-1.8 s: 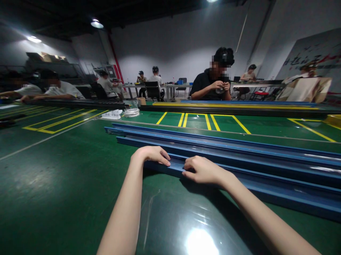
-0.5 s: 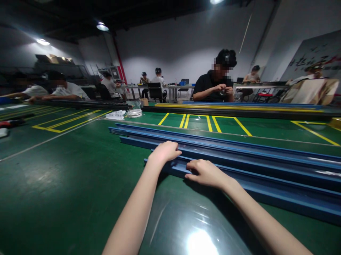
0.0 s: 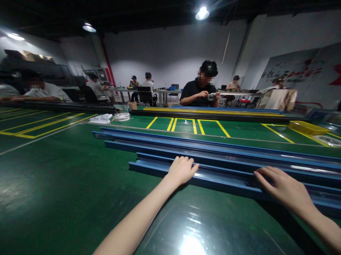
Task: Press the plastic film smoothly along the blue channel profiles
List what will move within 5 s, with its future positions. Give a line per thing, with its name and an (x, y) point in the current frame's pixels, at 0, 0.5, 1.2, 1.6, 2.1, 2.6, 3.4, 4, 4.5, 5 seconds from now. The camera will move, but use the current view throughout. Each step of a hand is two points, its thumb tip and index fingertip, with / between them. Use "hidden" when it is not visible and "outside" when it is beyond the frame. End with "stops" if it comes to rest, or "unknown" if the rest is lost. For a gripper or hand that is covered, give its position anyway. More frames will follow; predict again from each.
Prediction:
blue channel profile: (234, 181) (236, 181) (242, 186) (238, 182) (230, 172) (225, 168) (213, 161) stops
left hand: (198, 165)/(192, 166) (195, 164)/(190, 168) (206, 170)/(201, 169) (196, 166)/(194, 164) (196, 159)/(195, 154) (193, 155)/(191, 154) (188, 151)/(188, 149) (203, 141)/(201, 136) (208, 140)/(201, 136) (208, 137)/(198, 136)
right hand: (256, 176)/(256, 175) (279, 177)/(277, 179) (223, 169)/(221, 172) (240, 166)/(236, 169) (248, 166)/(245, 164) (245, 162)/(243, 162) (236, 157)/(236, 155) (228, 143)/(226, 138) (220, 142)/(224, 140) (220, 140)/(224, 141)

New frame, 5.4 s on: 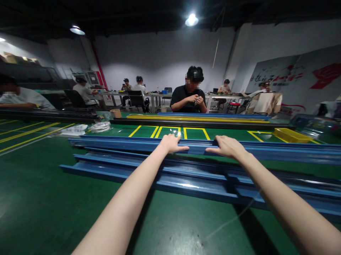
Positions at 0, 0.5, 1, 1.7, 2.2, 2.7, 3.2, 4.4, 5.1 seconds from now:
blue channel profile: (181, 147) (179, 191) (176, 224) (171, 222) (144, 213) (121, 212) (86, 207) (105, 210) (108, 206)
left hand: (189, 149)/(179, 141) (189, 193)/(174, 163) (179, 228)/(167, 189) (179, 228)/(167, 193) (157, 209)/(152, 189) (166, 200)/(168, 196) (173, 207)/(174, 197) (168, 244)/(182, 234) (166, 238)/(178, 231)
right hand: (206, 150)/(216, 145) (222, 194)/(235, 176) (215, 238)/(230, 213) (210, 235)/(221, 211) (261, 229)/(258, 213) (236, 216)/(237, 214) (185, 211)/(191, 208) (254, 241)/(243, 221) outside

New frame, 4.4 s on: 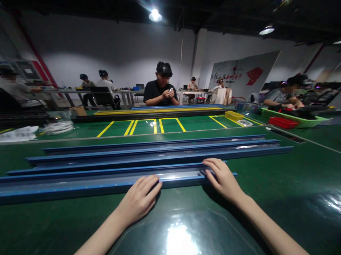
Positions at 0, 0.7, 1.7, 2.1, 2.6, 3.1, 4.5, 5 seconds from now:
clear plastic film strip: (170, 227) (170, 227) (172, 224) (170, 224) (171, 221) (168, 216) (122, 181) (119, 181)
left hand: (153, 194)/(163, 185) (151, 193)/(160, 185) (171, 237)/(168, 205) (168, 233)/(168, 207) (167, 224)/(165, 211) (157, 220)/(157, 207) (117, 171)/(116, 173) (116, 169)/(113, 171)
right hand: (207, 172)/(202, 165) (213, 233)/(207, 206) (212, 224)/(211, 207) (212, 220)/(214, 213) (210, 214)/(210, 205) (212, 215)/(211, 201) (196, 202)/(189, 185) (195, 198)/(189, 183)

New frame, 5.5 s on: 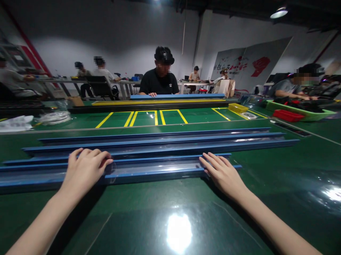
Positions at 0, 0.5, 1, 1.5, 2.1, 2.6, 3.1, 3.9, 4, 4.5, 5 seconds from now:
left hand: (110, 158)/(108, 157) (134, 163)/(135, 156) (173, 177)/(175, 163) (169, 172)/(172, 160) (174, 166)/(173, 156) (164, 171)/(165, 158) (167, 164)/(169, 156) (168, 172)/(169, 158) (159, 173)/(161, 159) (185, 166)/(184, 155) (177, 170)/(178, 157)
right hand: (207, 170)/(199, 159) (200, 174)/(197, 155) (186, 178)/(183, 157) (204, 179)/(201, 156) (198, 173)/(200, 155) (205, 176)/(203, 155) (201, 178)/(205, 158) (215, 175)/(215, 156) (216, 175)/(215, 157) (208, 176)/(207, 156) (205, 181)/(200, 161)

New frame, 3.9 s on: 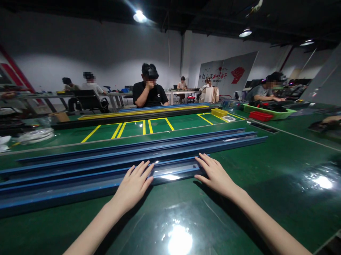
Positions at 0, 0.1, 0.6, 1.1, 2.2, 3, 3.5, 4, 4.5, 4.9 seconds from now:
clear plastic film strip: (101, 186) (101, 187) (100, 187) (102, 187) (109, 180) stops
left hand: (152, 179)/(154, 165) (143, 180)/(146, 166) (168, 171)/(167, 161) (160, 175)/(162, 163) (192, 178)/(191, 166) (186, 175)/(187, 166) (185, 177)/(187, 168) stops
right hand: (197, 176)/(196, 158) (198, 176)/(196, 159) (190, 178)/(189, 159) (187, 182)/(182, 165) (211, 152)/(213, 162) (211, 157)/(214, 162) (211, 158)/(212, 161) (210, 159)/(212, 163) stops

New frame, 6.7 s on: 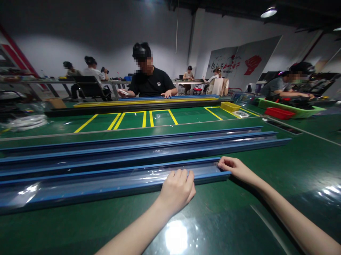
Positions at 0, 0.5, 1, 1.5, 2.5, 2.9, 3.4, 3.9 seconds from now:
clear plastic film strip: (99, 183) (99, 183) (99, 183) (98, 183) (98, 183) (97, 183) (94, 184) (86, 186)
left hand: (191, 182)/(191, 174) (191, 183)/(188, 182) (191, 184)/(185, 184) (191, 183)/(188, 170) (189, 183)/(191, 178) stops
right hand: (218, 164)/(222, 169) (218, 164)/(222, 169) (218, 164)/(221, 168) (219, 164)/(222, 168) (218, 164)/(219, 166) (217, 166)/(219, 167) (217, 165)/(218, 167) (212, 153)/(211, 161)

